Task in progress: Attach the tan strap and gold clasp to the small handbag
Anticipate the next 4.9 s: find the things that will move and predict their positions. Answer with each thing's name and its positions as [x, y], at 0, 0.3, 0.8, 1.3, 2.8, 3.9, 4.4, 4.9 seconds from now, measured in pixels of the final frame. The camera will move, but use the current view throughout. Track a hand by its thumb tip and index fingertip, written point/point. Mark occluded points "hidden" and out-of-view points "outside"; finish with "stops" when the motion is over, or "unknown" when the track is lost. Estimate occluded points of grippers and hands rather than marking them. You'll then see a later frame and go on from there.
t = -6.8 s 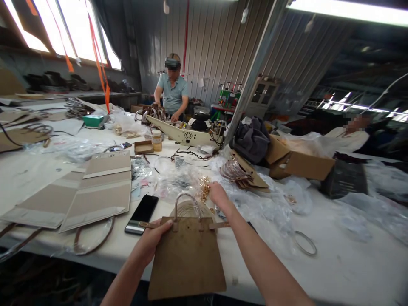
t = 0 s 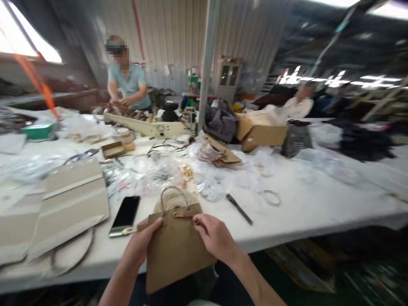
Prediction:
small tan handbag panel with handle and straps: [178, 247] [170, 250] [172, 247] [179, 247] [181, 248] [182, 252] [182, 253] [177, 250]
gold turn-lock clasp: hidden [182, 235] [184, 224] [186, 214] [182, 223] [180, 225] [179, 223] [177, 225]
left hand: [161, 219]/[162, 219] [161, 221]/[162, 220] [162, 221]/[163, 219] [165, 221]/[167, 218] [166, 222]/[168, 222] [167, 223]/[168, 226] [169, 223]/[169, 225] [161, 228]/[162, 226]
right hand: [192, 221]/[192, 213] [186, 236]/[178, 234] [189, 212]/[185, 210] [187, 218]/[183, 212] [185, 222]/[179, 224] [182, 226]/[181, 231] [183, 229]/[181, 233] [182, 225]/[184, 200]

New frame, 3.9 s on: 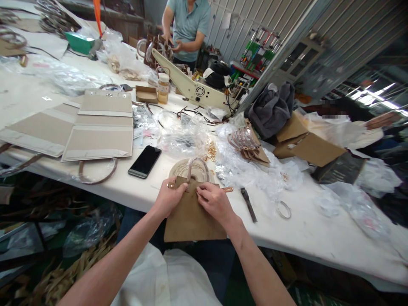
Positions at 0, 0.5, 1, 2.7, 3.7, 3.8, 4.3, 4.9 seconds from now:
small tan handbag panel with handle and straps: [193, 212] [194, 214] [191, 209] [190, 208] [196, 212] [197, 211] [190, 207] [184, 204]
gold turn-lock clasp: [197, 190] [197, 189] [197, 189] [192, 197] [195, 191] [194, 191] [192, 181] [187, 180]
right hand: [199, 192]/[196, 196] [199, 196]/[195, 198] [200, 192]/[211, 172] [201, 192]/[205, 193] [215, 192]/[213, 182] [215, 192]/[213, 181] [214, 186]/[211, 176] [217, 179]/[216, 179]

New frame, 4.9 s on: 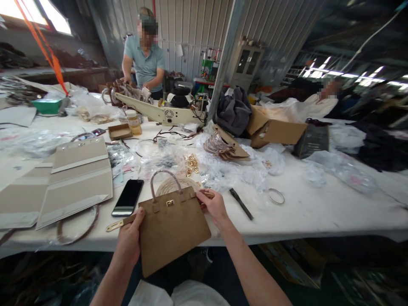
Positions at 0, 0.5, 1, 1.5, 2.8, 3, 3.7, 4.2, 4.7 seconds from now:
small tan handbag panel with handle and straps: [173, 229] [169, 231] [172, 228] [175, 228] [163, 239] [162, 241] [158, 245] [159, 247] [168, 242]
small gold stud fitting: hidden hidden hidden [195, 168] [154, 213] [154, 213] [147, 217] stops
left hand: [147, 210]/[150, 209] [146, 213]/[149, 216] [147, 212]/[150, 213] [151, 207]/[154, 209] [145, 213]/[153, 209] [145, 216]/[153, 211] [142, 217]/[151, 215] [145, 218]/[154, 215] [150, 223]/[150, 219]
right hand: [198, 192]/[200, 192] [200, 193]/[200, 192] [200, 196]/[199, 195] [198, 172]/[196, 175] [157, 215]/[155, 211] [156, 211]/[156, 210] [149, 215]/[146, 216] [151, 216]/[144, 219] [152, 228]/[141, 227]

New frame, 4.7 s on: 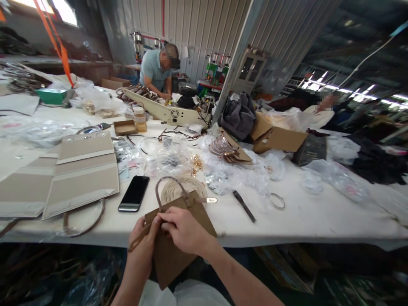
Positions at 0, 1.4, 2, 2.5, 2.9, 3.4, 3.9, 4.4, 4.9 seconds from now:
small tan handbag panel with handle and straps: [178, 240] [181, 237] [179, 240] [178, 242] [179, 242] [179, 239] [172, 233] stops
gold turn-lock clasp: hidden [177, 212] [176, 216] [176, 217] [176, 217] [177, 216] [168, 212] stops
small gold stud fitting: hidden [203, 185] [207, 194] [179, 202] [191, 204] [195, 205] [223, 212] [223, 215] [222, 217]
left hand: [161, 220]/[158, 217] [160, 216]/[161, 213] [160, 221]/[161, 217] [163, 222]/[162, 217] [164, 223]/[162, 220] [164, 221]/[162, 218] [153, 219]/[149, 216] [159, 217]/[155, 214] [157, 217]/[153, 214]
right hand: [164, 225]/[153, 224] [204, 185]/[203, 183] [207, 193]/[207, 192] [183, 204]/[181, 202] [195, 206]/[190, 207] [197, 207]/[193, 203] [226, 211]/[223, 207] [226, 216]/[221, 210] [226, 216]/[220, 211]

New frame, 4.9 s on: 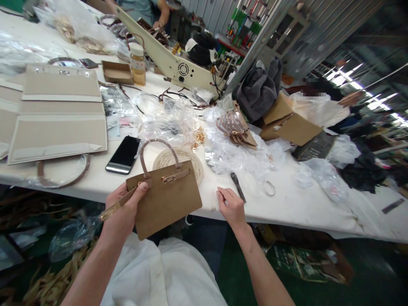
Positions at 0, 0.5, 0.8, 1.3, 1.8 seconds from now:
small tan handbag panel with handle and straps: [166, 199] [164, 203] [166, 204] [168, 209] [167, 208]
small gold stud fitting: [217, 194] [216, 196] [177, 206] [192, 180] [192, 176]
left hand: [149, 183]/[145, 179] [148, 185]/[144, 180] [154, 185]/[150, 181] [154, 188]/[150, 184] [155, 188]/[154, 184]
right hand: [220, 193]/[215, 188] [219, 194]/[218, 190] [185, 208]/[177, 206] [196, 178]/[192, 173] [194, 180]/[189, 177]

